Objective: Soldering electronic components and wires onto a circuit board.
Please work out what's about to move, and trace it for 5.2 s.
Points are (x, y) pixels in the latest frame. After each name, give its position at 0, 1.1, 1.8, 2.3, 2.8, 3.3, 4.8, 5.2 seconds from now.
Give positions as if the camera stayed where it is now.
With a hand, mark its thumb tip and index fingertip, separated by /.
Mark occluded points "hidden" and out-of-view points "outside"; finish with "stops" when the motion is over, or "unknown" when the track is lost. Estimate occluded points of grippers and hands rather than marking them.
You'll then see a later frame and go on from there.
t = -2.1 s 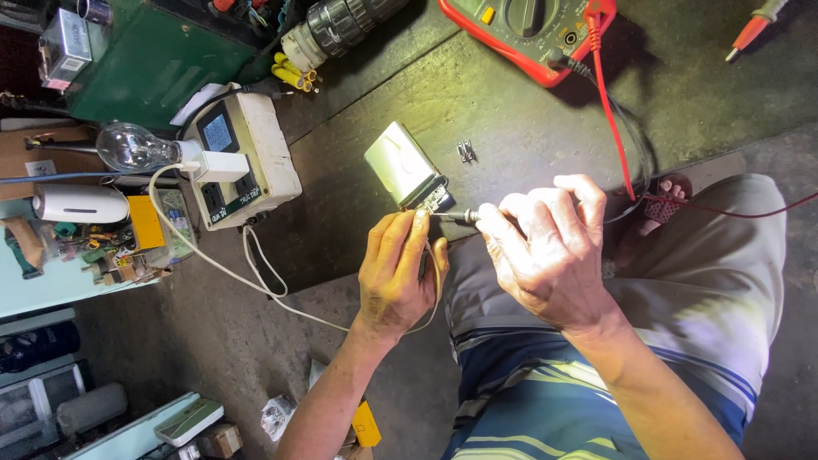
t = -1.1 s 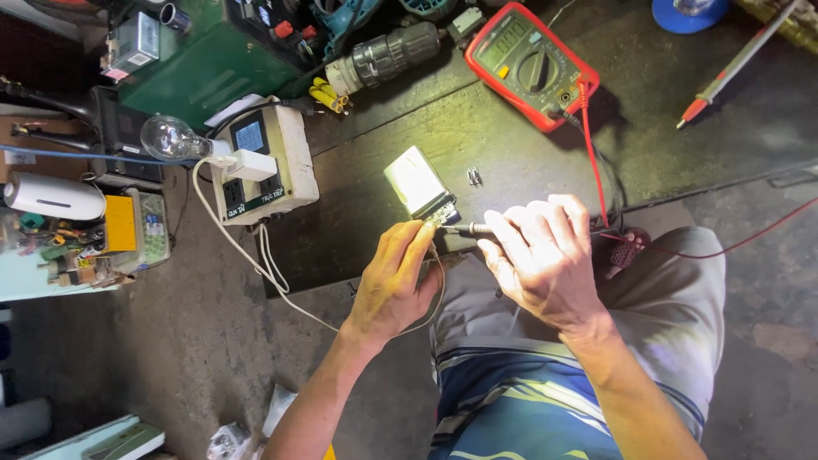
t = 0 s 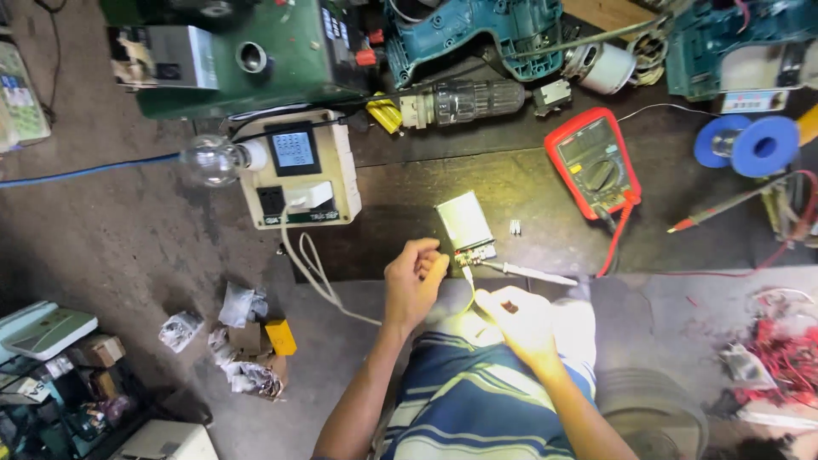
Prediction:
left hand: (442, 261)/(436, 246) (460, 264)/(449, 257) (457, 269)/(442, 266) stops
right hand: (477, 296)/(487, 310) (452, 276)/(467, 303) (448, 273)/(463, 300) (450, 272)/(465, 299) (453, 272)/(468, 298) (463, 266)/(476, 296) (467, 273)/(479, 299) (466, 273)/(478, 297)

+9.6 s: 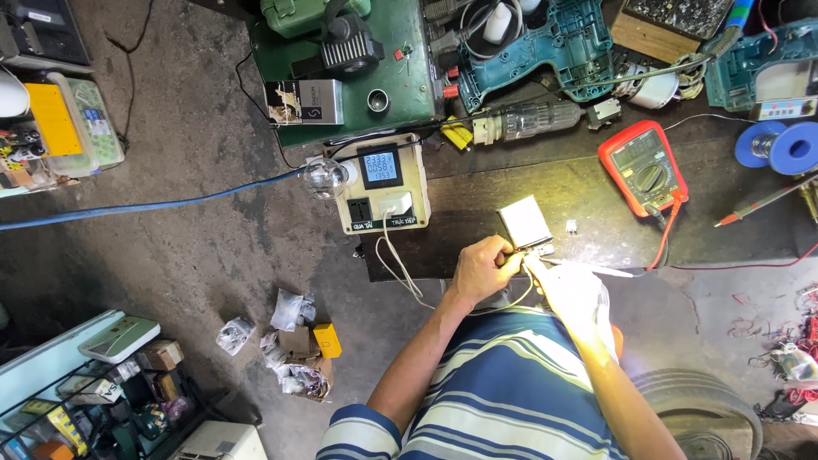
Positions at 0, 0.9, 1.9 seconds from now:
white USB charging cable: (426, 304) (426, 304) (444, 304)
right hand: (522, 260)/(536, 289) (521, 260)/(534, 290) (548, 268)/(534, 254)

